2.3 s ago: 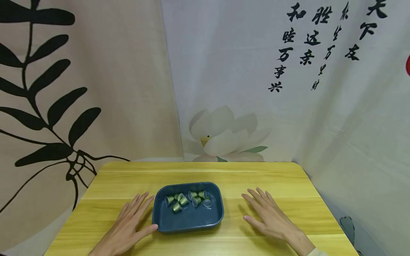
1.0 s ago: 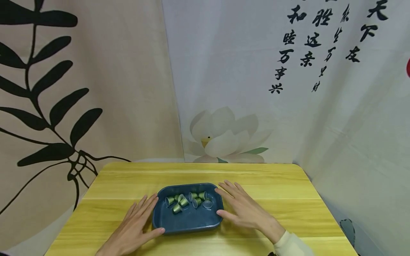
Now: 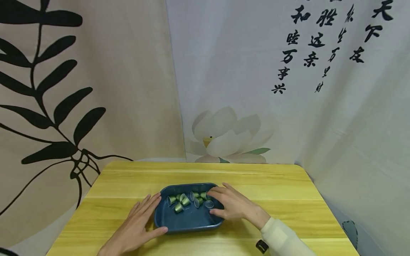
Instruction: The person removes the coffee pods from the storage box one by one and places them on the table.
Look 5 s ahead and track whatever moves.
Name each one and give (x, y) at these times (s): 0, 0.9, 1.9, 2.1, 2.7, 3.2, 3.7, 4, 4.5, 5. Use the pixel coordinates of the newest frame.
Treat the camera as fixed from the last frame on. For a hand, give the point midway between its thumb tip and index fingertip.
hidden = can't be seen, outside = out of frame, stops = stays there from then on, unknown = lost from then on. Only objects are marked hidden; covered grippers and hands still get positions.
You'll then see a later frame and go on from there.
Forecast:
green coffee pod: (209, 204) (210, 206) (211, 205) (213, 204) (225, 195) (234, 196) (238, 198) (238, 199) (235, 202) (235, 202)
right hand: (205, 202) (203, 206) (205, 203) (207, 202) (217, 193) (227, 193) (230, 198) (230, 199) (228, 202) (228, 202)

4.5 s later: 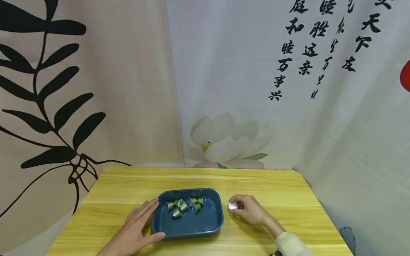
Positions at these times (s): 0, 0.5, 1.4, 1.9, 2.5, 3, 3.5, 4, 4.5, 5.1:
right hand: (226, 207) (226, 207) (227, 207) (228, 204) (222, 198) (212, 199) (200, 201) (194, 206) (193, 209) (191, 211)

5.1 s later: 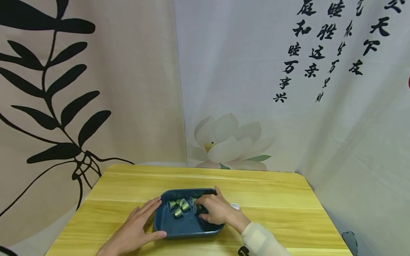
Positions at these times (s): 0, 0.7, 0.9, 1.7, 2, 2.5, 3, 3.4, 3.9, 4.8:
green coffee pod: (198, 209) (201, 215) (201, 215) (205, 209) (207, 205) (216, 203) (226, 201) (235, 201) (243, 200) (247, 202)
right hand: (193, 211) (193, 214) (194, 214) (197, 211) (198, 205) (207, 203) (218, 201) (225, 200) (232, 198) (239, 202)

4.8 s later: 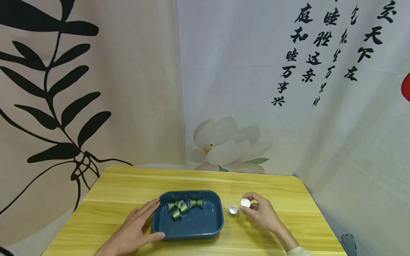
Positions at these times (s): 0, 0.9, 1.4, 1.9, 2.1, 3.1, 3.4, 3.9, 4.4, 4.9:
right hand: (237, 204) (238, 208) (237, 210) (237, 209) (237, 209) (238, 206) (238, 204) (238, 201) (235, 200) (228, 199)

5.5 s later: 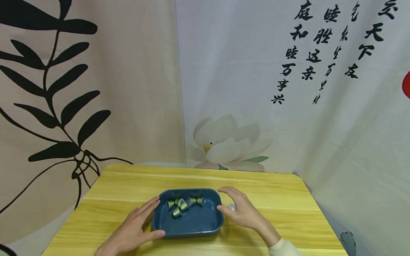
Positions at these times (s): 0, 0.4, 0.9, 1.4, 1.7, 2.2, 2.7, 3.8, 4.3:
right hand: (213, 198) (204, 200) (199, 203) (197, 203) (197, 204) (195, 205) (197, 207) (199, 203) (203, 199)

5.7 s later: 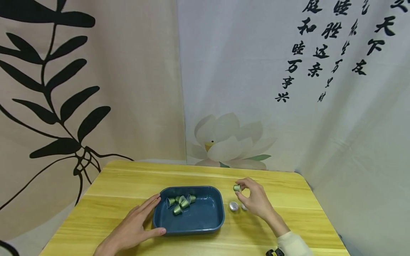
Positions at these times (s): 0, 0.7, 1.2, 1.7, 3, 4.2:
green coffee pod: (238, 188) (256, 196) (260, 201) (260, 206) stops
right hand: (232, 189) (249, 196) (252, 201) (253, 206) (250, 208) (248, 207)

